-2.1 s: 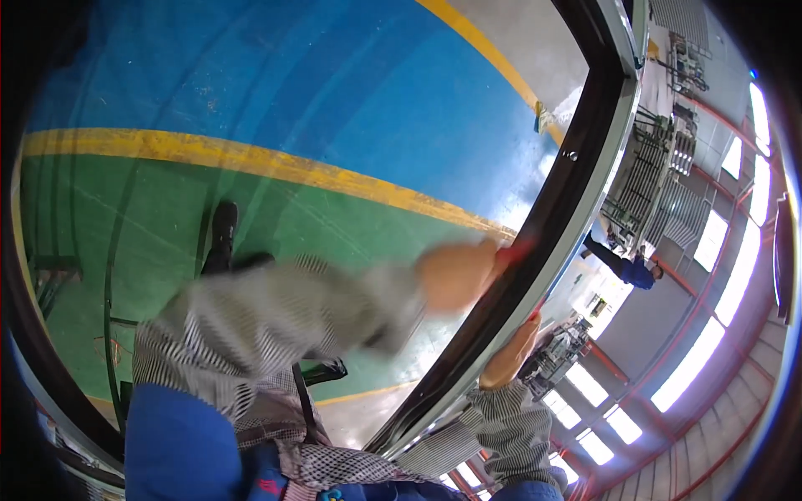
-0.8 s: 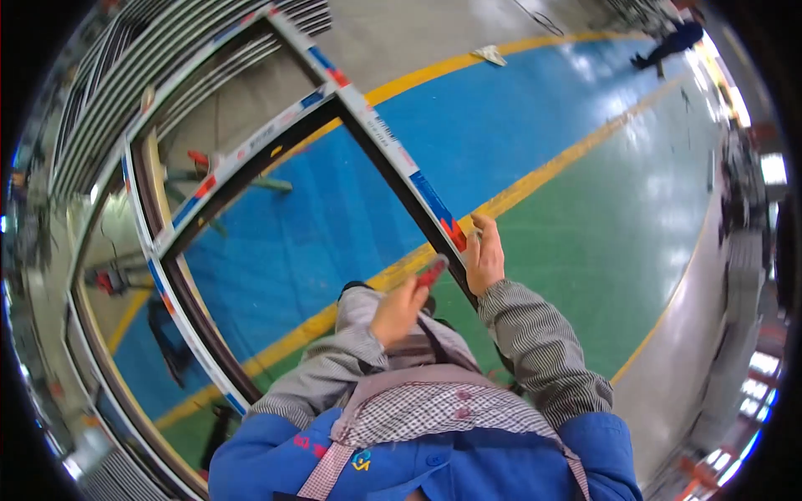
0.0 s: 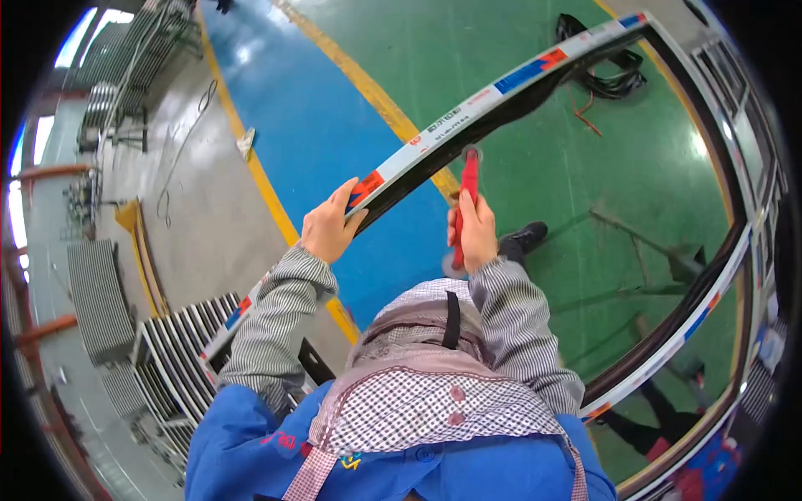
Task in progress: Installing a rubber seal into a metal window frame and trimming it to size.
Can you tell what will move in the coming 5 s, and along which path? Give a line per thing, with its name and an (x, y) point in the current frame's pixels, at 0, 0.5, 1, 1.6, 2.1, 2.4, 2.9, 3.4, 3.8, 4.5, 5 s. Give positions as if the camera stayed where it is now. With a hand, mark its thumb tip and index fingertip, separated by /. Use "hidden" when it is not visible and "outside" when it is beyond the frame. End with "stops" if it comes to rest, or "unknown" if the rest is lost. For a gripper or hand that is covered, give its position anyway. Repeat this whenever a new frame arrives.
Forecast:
red double-wheeled seal roller: (465, 208) (468, 167) (538, 117) (533, 105) (538, 109) (503, 153) (551, 82) (524, 116) (537, 87) (520, 118) (527, 99)
left hand: (363, 214)/(354, 181) (359, 211)/(350, 184) (464, 143)/(452, 99) (501, 101)/(496, 68) (507, 108)/(514, 60) (505, 105)/(506, 60) (520, 78)/(509, 47) (522, 68)/(512, 47) (527, 63)/(512, 48) (541, 70)/(535, 42) (537, 59)/(528, 35)
right hand: (465, 196)/(453, 201) (459, 162)/(450, 172) (524, 113)/(528, 116) (519, 98)/(523, 98) (531, 103)/(526, 106) (506, 143)/(493, 146) (548, 80)/(531, 90) (522, 109)/(516, 110) (534, 83)/(534, 85) (523, 116)/(511, 118) (531, 95)/(516, 104)

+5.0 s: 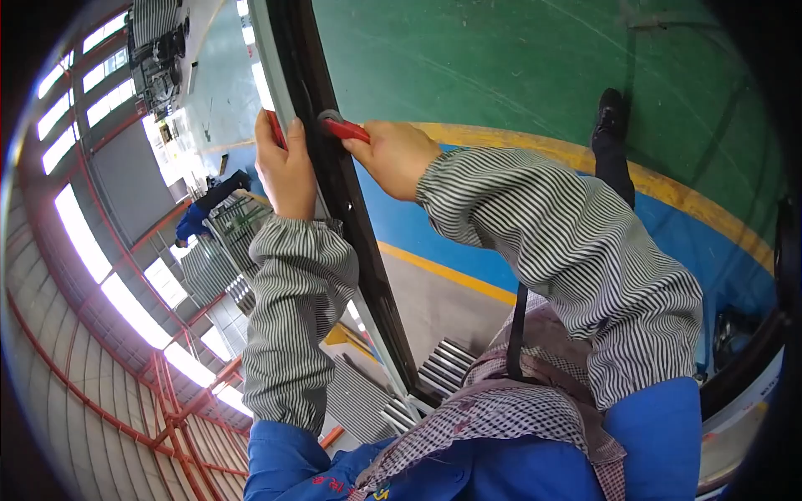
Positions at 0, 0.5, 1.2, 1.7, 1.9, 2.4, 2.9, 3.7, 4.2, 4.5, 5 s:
red double-wheeled seal roller: (360, 134) (328, 94) (324, 96) (340, 95) (333, 83) (348, 135) (359, 173) (386, 270) (376, 233) (340, 129) (369, 19)
left hand: (295, 118)/(268, 107) (261, 123)/(269, 109) (299, 108)/(274, 103) (297, 95)/(269, 93) (297, 97)/(270, 94) (297, 97)/(276, 93) (245, 99)/(282, 85) (300, 224)/(323, 196) (307, 224)/(322, 199) (317, 225)/(326, 203) (319, 191)/(303, 160)
right hand: (348, 141)/(367, 146) (319, 110)/(335, 108) (322, 101)/(338, 98) (328, 92)/(345, 104) (320, 96)/(333, 103) (345, 153)/(350, 151) (357, 200)/(370, 201) (379, 280)/(393, 280) (360, 244)/(380, 249) (317, 128)/(337, 147) (343, 7)/(362, 24)

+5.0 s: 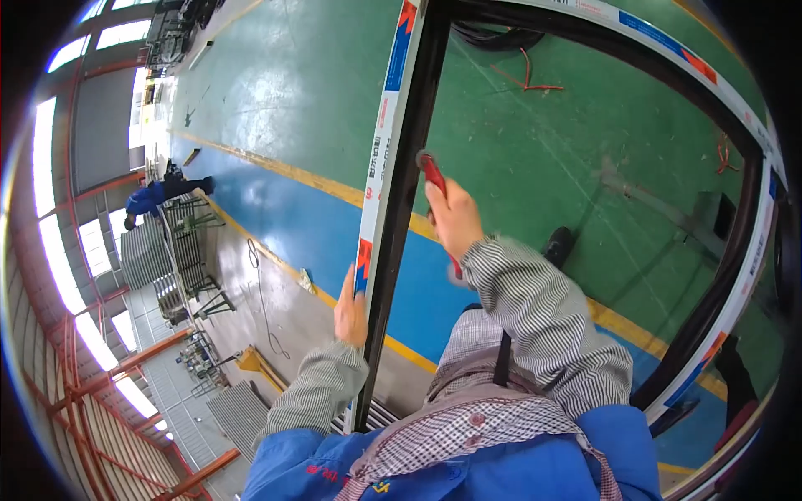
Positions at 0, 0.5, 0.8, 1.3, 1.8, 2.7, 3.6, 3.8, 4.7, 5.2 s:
red double-wheeled seal roller: (440, 200) (449, 74) (448, 72) (462, 84) (412, 238) (435, 104) (444, 78) (447, 81) (504, 84) (610, 358)
left hand: (360, 293)/(350, 264) (416, 94)/(383, 61) (412, 91)/(385, 61) (413, 107)/(376, 59) (403, 78)/(372, 60) (399, 78)/(371, 63) (405, 74)/(390, 59) (402, 68)/(394, 56) (410, 64)/(391, 48) (614, 371)/(631, 345)
right hand: (429, 183)/(432, 197) (428, 73)/(443, 65) (424, 74)/(433, 61) (439, 81)/(445, 74) (405, 230)/(409, 233) (429, 90)/(424, 103) (439, 78)/(445, 94) (436, 71)/(447, 89) (497, 76)/(493, 94) (643, 360)/(627, 353)

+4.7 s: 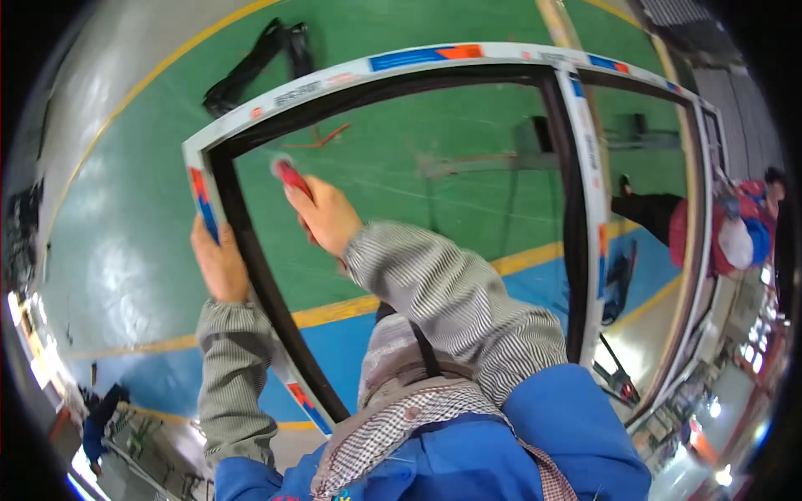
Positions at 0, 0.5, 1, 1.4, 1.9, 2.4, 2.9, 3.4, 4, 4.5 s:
red double-wheeled seal roller: (302, 192) (525, 315) (553, 231) (572, 223) (571, 223) (569, 222) (569, 227) (564, 181) (571, 179) (528, 229)
left hand: (222, 221)/(199, 212) (536, 321)/(534, 291) (573, 241)/(559, 228) (580, 238)/(570, 226) (579, 236)/(570, 227) (581, 237)/(574, 226) (578, 240)/(572, 227) (576, 192)/(565, 183) (575, 191)/(565, 186) (535, 230)/(534, 231)
right hand: (293, 190)/(299, 204) (550, 297)/(534, 302) (578, 275)/(608, 248) (584, 264)/(601, 248) (585, 265)/(603, 248) (583, 267)/(603, 250) (578, 247)/(600, 235) (583, 213)/(601, 198) (574, 205)/(600, 197) (574, 194)/(604, 183)

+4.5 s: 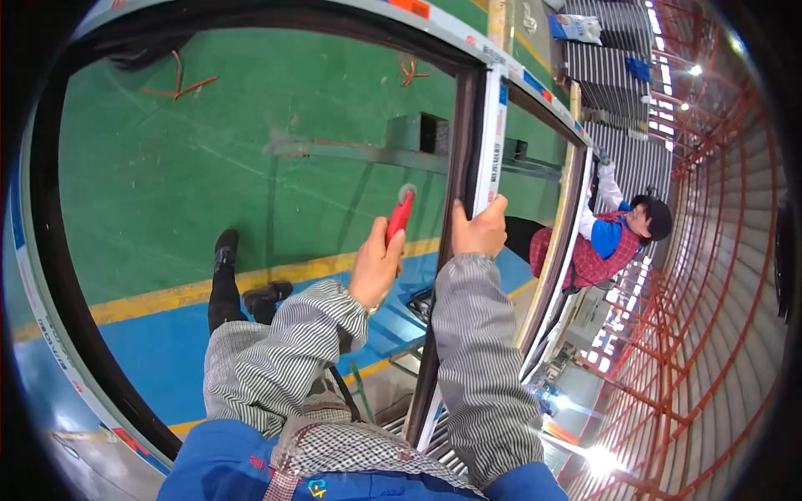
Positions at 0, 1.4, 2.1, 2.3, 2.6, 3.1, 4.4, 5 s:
red double-wheeled seal roller: (395, 230) (416, 352) (432, 303) (418, 358) (417, 360) (440, 312) (401, 353) (389, 327)
left hand: (404, 233)/(400, 234) (424, 347)/(414, 345) (431, 320)/(421, 319) (427, 354)/(418, 349) (426, 350)/(415, 347) (447, 323)/(436, 318) (406, 355)/(398, 349) (390, 331)/(385, 324)
right hand: (455, 201)/(493, 196) (505, 221)/(475, 218) (517, 226)/(483, 214) (516, 227)/(477, 222) (516, 222)/(482, 218) (520, 225)/(489, 212) (461, 313)/(459, 288) (449, 252)/(435, 234)

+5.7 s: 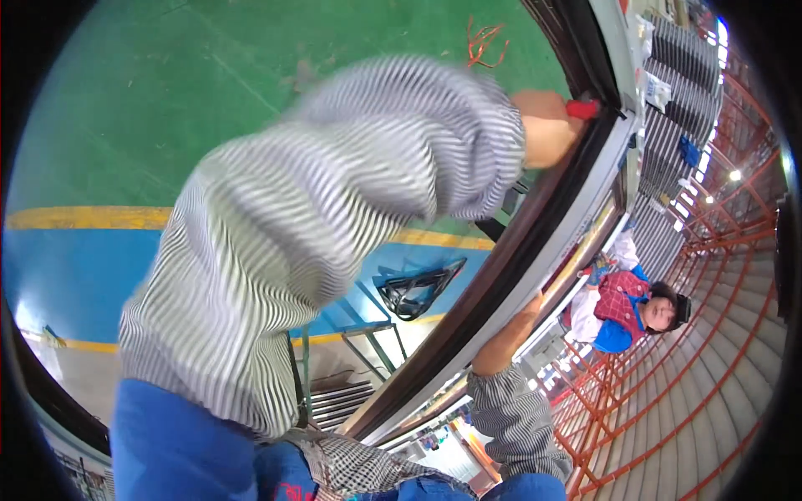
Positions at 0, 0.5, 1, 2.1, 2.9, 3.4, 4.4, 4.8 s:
red double-wheeled seal roller: (573, 111) (482, 296) (542, 200) (416, 346) (335, 393) (382, 387) (464, 311) (450, 324)
left hand: (562, 149)/(536, 158) (488, 310)/(467, 298) (550, 224)/(521, 215) (424, 357)/(408, 354) (426, 400)/(448, 406) (424, 389)/(434, 390) (469, 401)/(450, 384) (467, 404)/(449, 387)
right hand: (534, 316)/(525, 275) (546, 298)/(541, 264) (545, 289)/(543, 259) (570, 302)/(569, 277) (347, 397)/(348, 385) (390, 389)/(389, 374) (475, 319)/(463, 302) (461, 332)/(450, 314)

